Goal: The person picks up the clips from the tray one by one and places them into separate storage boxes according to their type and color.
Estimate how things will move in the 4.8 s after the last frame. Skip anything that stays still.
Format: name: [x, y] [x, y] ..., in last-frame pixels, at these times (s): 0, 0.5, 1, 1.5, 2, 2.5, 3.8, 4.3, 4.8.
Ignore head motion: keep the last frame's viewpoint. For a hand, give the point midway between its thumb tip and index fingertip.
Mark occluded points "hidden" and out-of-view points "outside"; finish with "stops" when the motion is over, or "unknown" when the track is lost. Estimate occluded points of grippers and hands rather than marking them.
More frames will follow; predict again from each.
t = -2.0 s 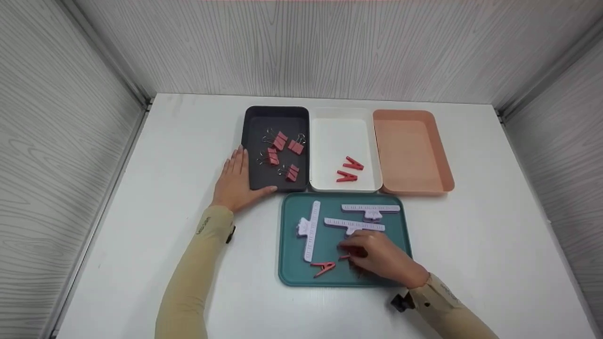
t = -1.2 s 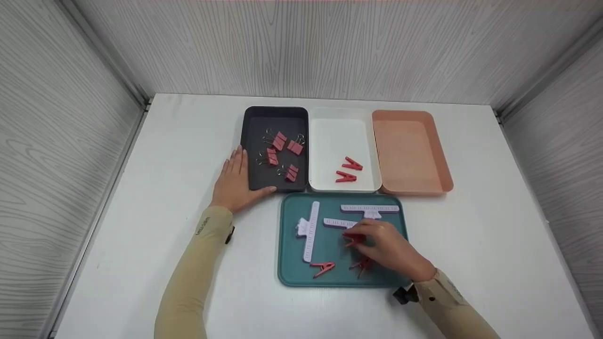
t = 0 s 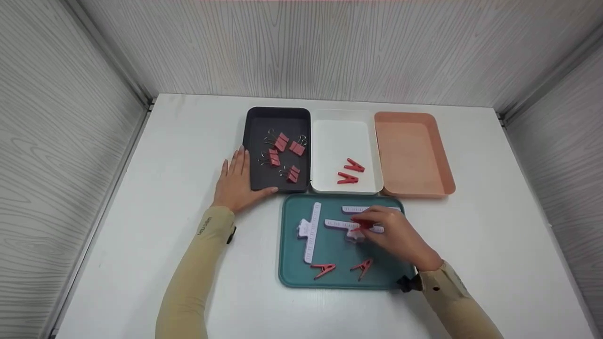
red clothespin: [364, 224] [368, 218] [371, 202] [373, 180] [367, 159] [358, 155] stops
right hand: [350, 222] [354, 216] [360, 199] [363, 176] [358, 155] [354, 143] [362, 167] [368, 191] [366, 213]

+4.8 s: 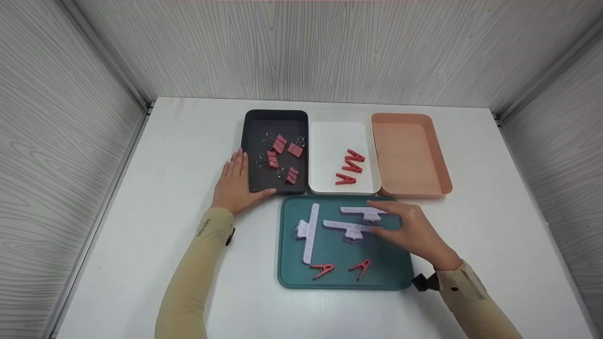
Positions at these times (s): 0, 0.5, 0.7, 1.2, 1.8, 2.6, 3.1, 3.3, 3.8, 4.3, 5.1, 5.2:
red clothespin: [361, 268] [361, 268] [361, 268] [361, 267] [360, 262] [357, 259] [357, 256] [357, 254] [356, 246] [356, 240] [362, 230] [363, 228]
right hand: [364, 214] [355, 242] [352, 250] [349, 261] [349, 258] [349, 254] [348, 251] [348, 249] [347, 243] [348, 237] [353, 228] [354, 226]

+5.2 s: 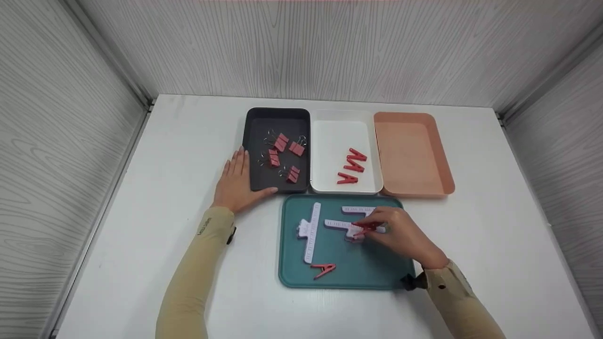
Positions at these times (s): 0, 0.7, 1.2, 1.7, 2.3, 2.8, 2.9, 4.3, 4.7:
red clothespin: [365, 228] [365, 214] [366, 195] [355, 181] [346, 164] [336, 158] [333, 159] [330, 166] [330, 166]
right hand: [356, 225] [355, 211] [357, 193] [349, 178] [341, 163] [331, 156] [329, 157] [325, 159] [326, 166]

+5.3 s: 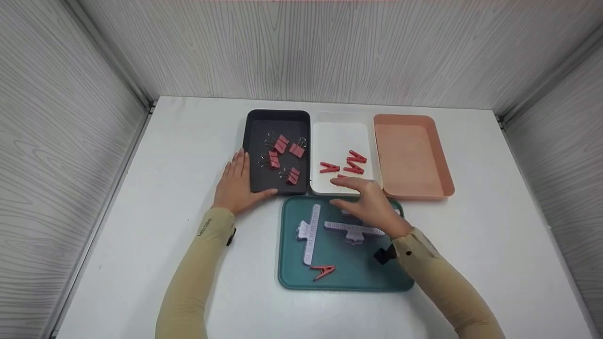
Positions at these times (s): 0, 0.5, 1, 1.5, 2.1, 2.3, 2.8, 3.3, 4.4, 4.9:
red clothespin: [324, 271] [324, 271] [324, 271] [324, 271] [324, 271] [324, 271] [324, 271] [321, 270] [322, 264] [323, 257]
right hand: [327, 188] [326, 202] [322, 215] [319, 234] [315, 252] [313, 257] [310, 265] [309, 266] [310, 262] [312, 254]

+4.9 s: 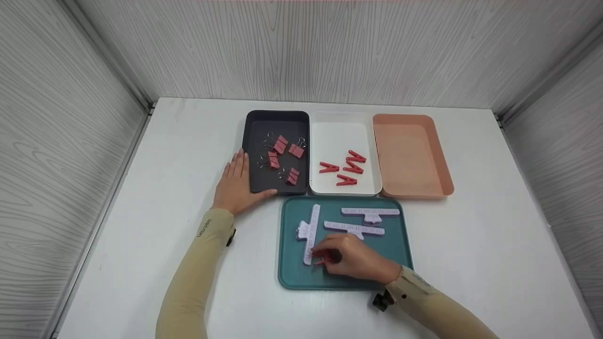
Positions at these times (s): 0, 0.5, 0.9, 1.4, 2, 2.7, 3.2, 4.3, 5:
red clothespin: [322, 257] [327, 247] [333, 237] [339, 226] [350, 205] [348, 180] [349, 166] [334, 154] [334, 154]
right hand: [312, 254] [317, 245] [322, 235] [328, 223] [339, 202] [340, 178] [337, 163] [329, 140] [333, 139]

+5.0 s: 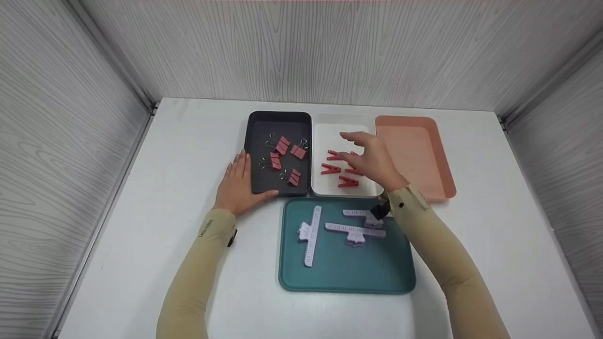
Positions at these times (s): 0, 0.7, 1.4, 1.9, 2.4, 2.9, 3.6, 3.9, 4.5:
lavender ruler clip: [355, 231] [355, 231] [355, 231] [355, 231] [355, 231] [355, 231] [355, 231] [355, 231] [358, 247]
right hand: [335, 141] [346, 158] [349, 192] [362, 206] [366, 214] [365, 214] [364, 213] [365, 216] [367, 222]

